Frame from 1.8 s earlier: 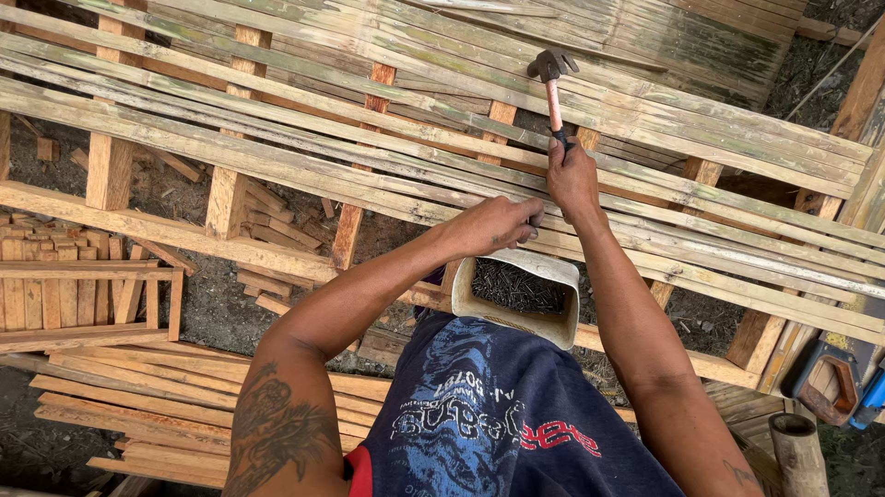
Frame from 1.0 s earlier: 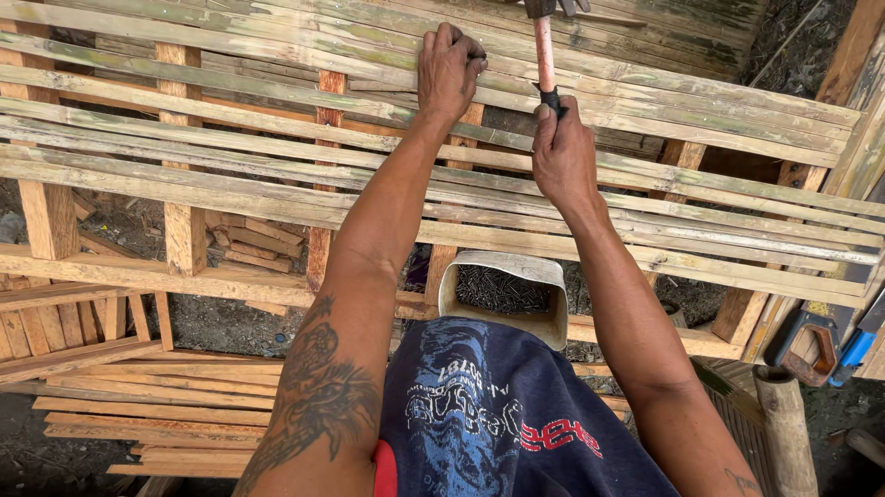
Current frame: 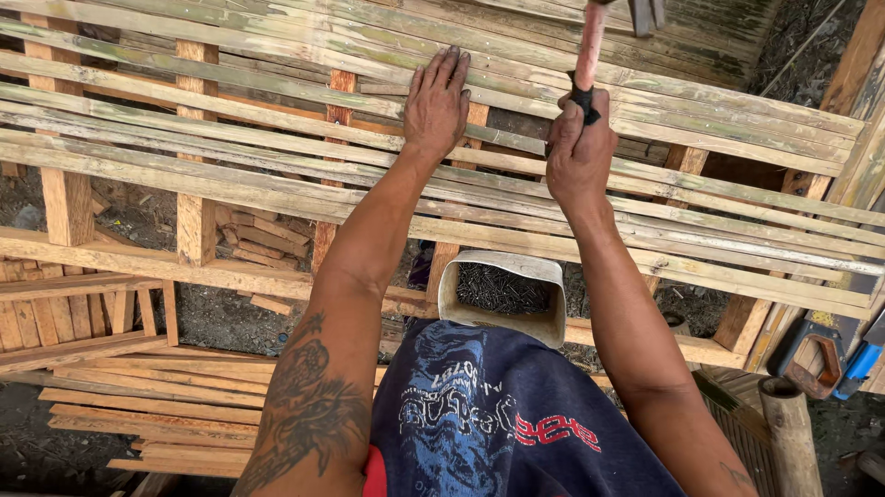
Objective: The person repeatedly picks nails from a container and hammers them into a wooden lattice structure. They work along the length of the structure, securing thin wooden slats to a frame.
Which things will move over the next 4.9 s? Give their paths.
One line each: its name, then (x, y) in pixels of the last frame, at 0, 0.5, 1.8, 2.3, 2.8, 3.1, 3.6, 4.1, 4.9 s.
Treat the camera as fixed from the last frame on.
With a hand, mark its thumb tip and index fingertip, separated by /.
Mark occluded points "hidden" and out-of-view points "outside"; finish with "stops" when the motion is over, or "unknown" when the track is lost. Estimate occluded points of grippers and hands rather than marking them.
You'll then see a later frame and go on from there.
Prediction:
claw hammer with pink handle and black grip: (590, 48) (529, 110) (467, 202) (406, 177) (262, 87) (157, 25) (119, 21) (165, 18) (207, 27)
left hand: (468, 99)/(466, 59) (466, 106)/(464, 64) (495, 316)/(503, 303) (470, 343)/(477, 336) (186, 66)/(177, 56) (139, 25)/(129, 24) (136, 28)/(129, 29) outside/(113, 39) outside/(104, 26)
right hand: (559, 113)/(555, 120) (539, 141)/(552, 140) (486, 238)/(502, 240) (426, 215)/(445, 229) (297, 129)/(311, 128) (207, 72)/(213, 66) (179, 56)/(186, 51) (211, 69)/(226, 73) (175, 54)/(190, 45)

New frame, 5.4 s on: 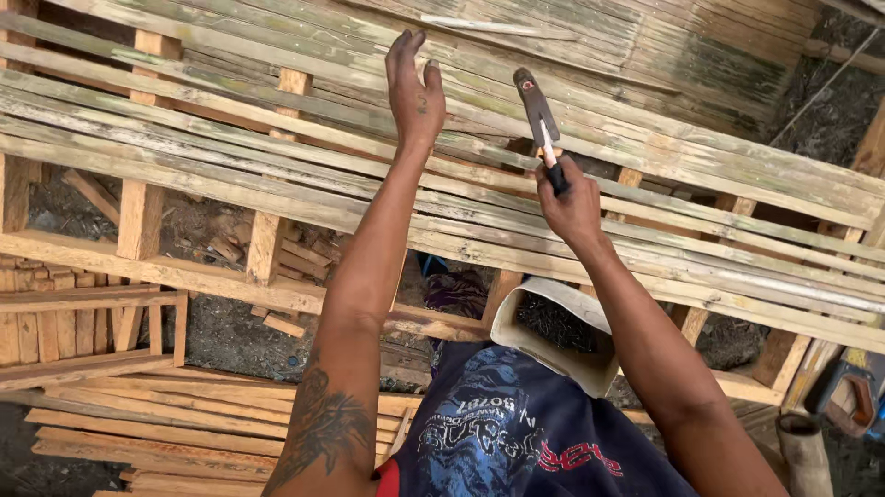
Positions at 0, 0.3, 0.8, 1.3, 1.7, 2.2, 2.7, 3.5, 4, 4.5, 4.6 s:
claw hammer with pink handle and black grip: (543, 133) (651, 202) (730, 208) (781, 199) (756, 189) (712, 167) (721, 186) (723, 275) (828, 331) (853, 354) (873, 361)
long greenish bamboo slat: (498, 150) (481, 154) (509, 120) (522, 134) (546, 127) (539, 124) (559, 136) (649, 192) stops
left hand: (428, 71)/(417, 40) (625, 218)/(632, 199) (684, 221)/(704, 203) (702, 214)/(729, 200) (666, 190)/(693, 178) (621, 173)/(645, 161) (643, 193)/(663, 163) (594, 368)/(595, 362) (784, 325)/(791, 320) (826, 290)/(828, 284) (823, 290)/(825, 283)
right hand: (539, 179)/(550, 175) (642, 239)/(645, 232) (720, 252)/(736, 242) (773, 242)/(801, 224) (745, 229)/(767, 216) (709, 207)/(724, 195) (716, 220)/(731, 214) (694, 306)/(707, 299) (777, 349)/(784, 345) (808, 380)/(821, 376) (827, 380)/(842, 377)

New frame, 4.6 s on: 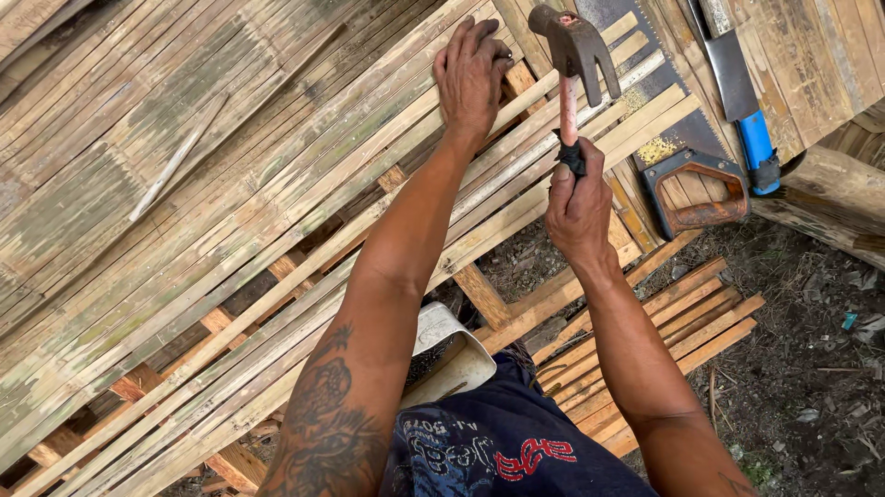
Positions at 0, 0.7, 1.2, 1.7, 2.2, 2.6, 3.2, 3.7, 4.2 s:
claw hammer with pink handle and black grip: (570, 97) (557, 98) (537, 70) (533, 101) (436, 186) (445, 194) (445, 193) (454, 180) (454, 157)
left hand: (507, 61)/(502, 53) (473, 94)/(469, 79) (466, 100)/(464, 81) (460, 200)/(459, 189) (441, 335)/(436, 330) (435, 329)/(429, 323) (440, 329)/(436, 313) (460, 274)/(465, 260) (397, 133)/(392, 129)
right hand: (563, 161)/(573, 138) (553, 144)/(560, 135) (542, 139)/(547, 143) (533, 155)/(534, 157) (455, 227)/(466, 225) (465, 236)/(480, 236) (464, 235)/(476, 235) (471, 225)/(483, 220) (478, 205)/(480, 199)

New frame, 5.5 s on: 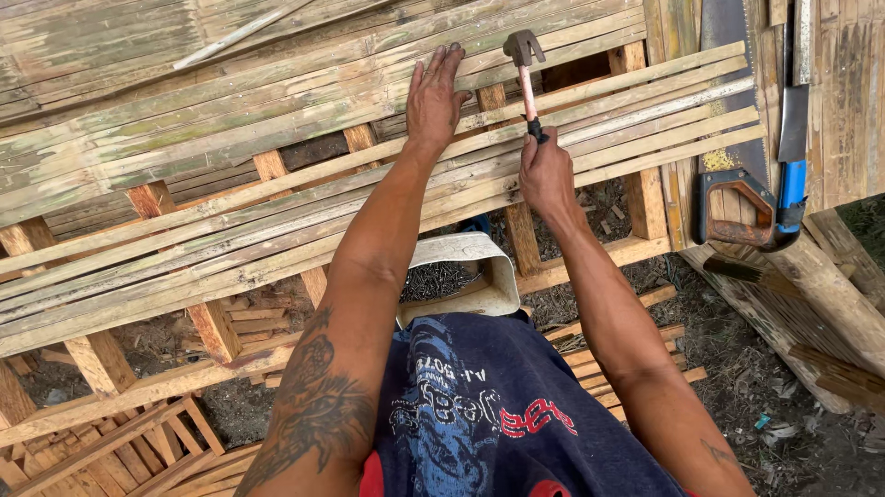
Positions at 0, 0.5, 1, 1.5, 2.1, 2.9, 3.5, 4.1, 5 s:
claw hammer with pink handle and black grip: (527, 88) (506, 121) (423, 170) (423, 183) (425, 147) (403, 109) (423, 150) (398, 155) (369, 162)
left hand: (461, 107)/(458, 65) (453, 146)/(453, 131) (434, 295)/(429, 296) (430, 306)/(433, 295) (381, 116)/(376, 108) (362, 128)/(362, 115) (360, 127)/(360, 113) (440, 294)/(440, 293) (316, 155)/(309, 142)
right hand: (526, 154)/(526, 161) (510, 164)/(514, 172) (444, 212)/(455, 214) (441, 221)/(455, 223) (445, 197)/(448, 199) (431, 166)/(442, 174) (425, 181)/(433, 163) (419, 192)/(431, 193) (394, 195)/(410, 200)

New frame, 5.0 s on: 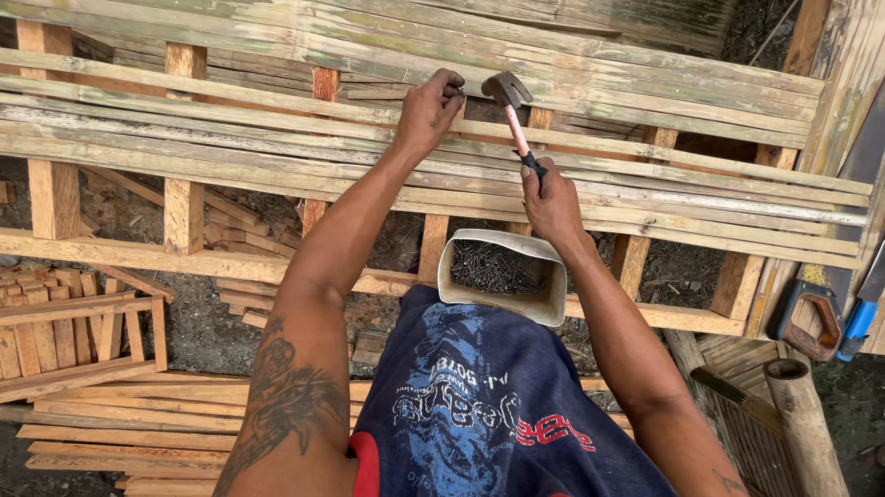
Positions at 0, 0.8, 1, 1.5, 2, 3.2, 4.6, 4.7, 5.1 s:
claw hammer with pink handle and black grip: (514, 127) (479, 99) (507, 77) (619, 149) (480, 110) (447, 136) (313, 31) (324, 22) (340, 37)
left hand: (464, 100)/(464, 85) (453, 82)/(449, 73) (438, 89)/(437, 71) (417, 86)/(429, 75) (415, 92)/(431, 79) (477, 278)/(485, 268) (291, 55)/(270, 28) (292, 60)/(263, 26) (297, 64)/(262, 29)
right hand: (524, 167)/(530, 178) (502, 136)/(509, 137) (515, 133)/(516, 131) (534, 133)/(531, 117) (499, 136)/(507, 139) (468, 169)/(483, 175) (347, 73)/(362, 77) (342, 68)/(354, 70) (327, 61)/(336, 60)

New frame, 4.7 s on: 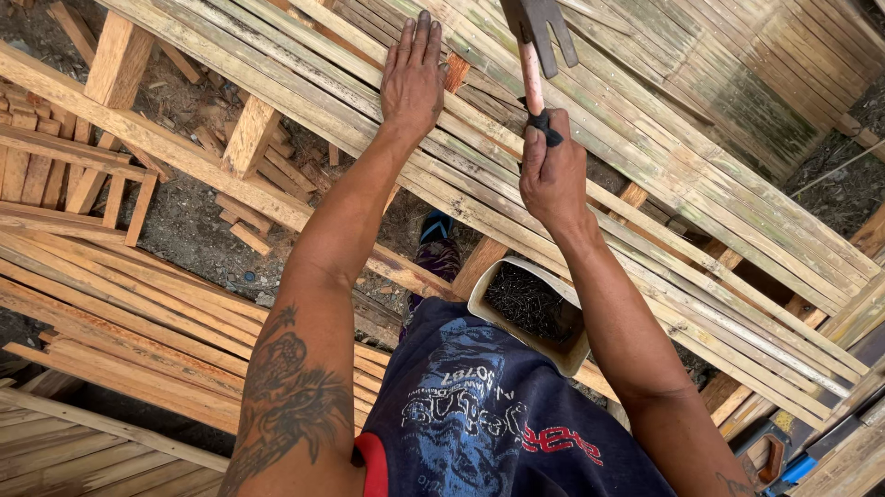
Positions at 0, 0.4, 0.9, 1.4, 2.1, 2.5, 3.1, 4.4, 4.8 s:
claw hammer with pink handle and black grip: (532, 72) (538, 92) (512, 83) (559, 192) (528, 204) (447, 109) outside outside outside
left hand: (446, 66)/(436, 22) (448, 71)/(431, 23) (448, 75)/(432, 27) (524, 330)/(523, 327) (533, 341)/(538, 329) (382, 91)/(383, 82) outside (291, 4)/outside (291, 11)/outside
right hand: (526, 121)/(532, 125) (517, 108)/(518, 106) (524, 125)/(533, 131) (565, 232)/(569, 238) (542, 244)/(549, 239) (465, 154)/(476, 158) (356, 6)/(367, 13) (352, 11)/(363, 14) (353, 14)/(368, 18)

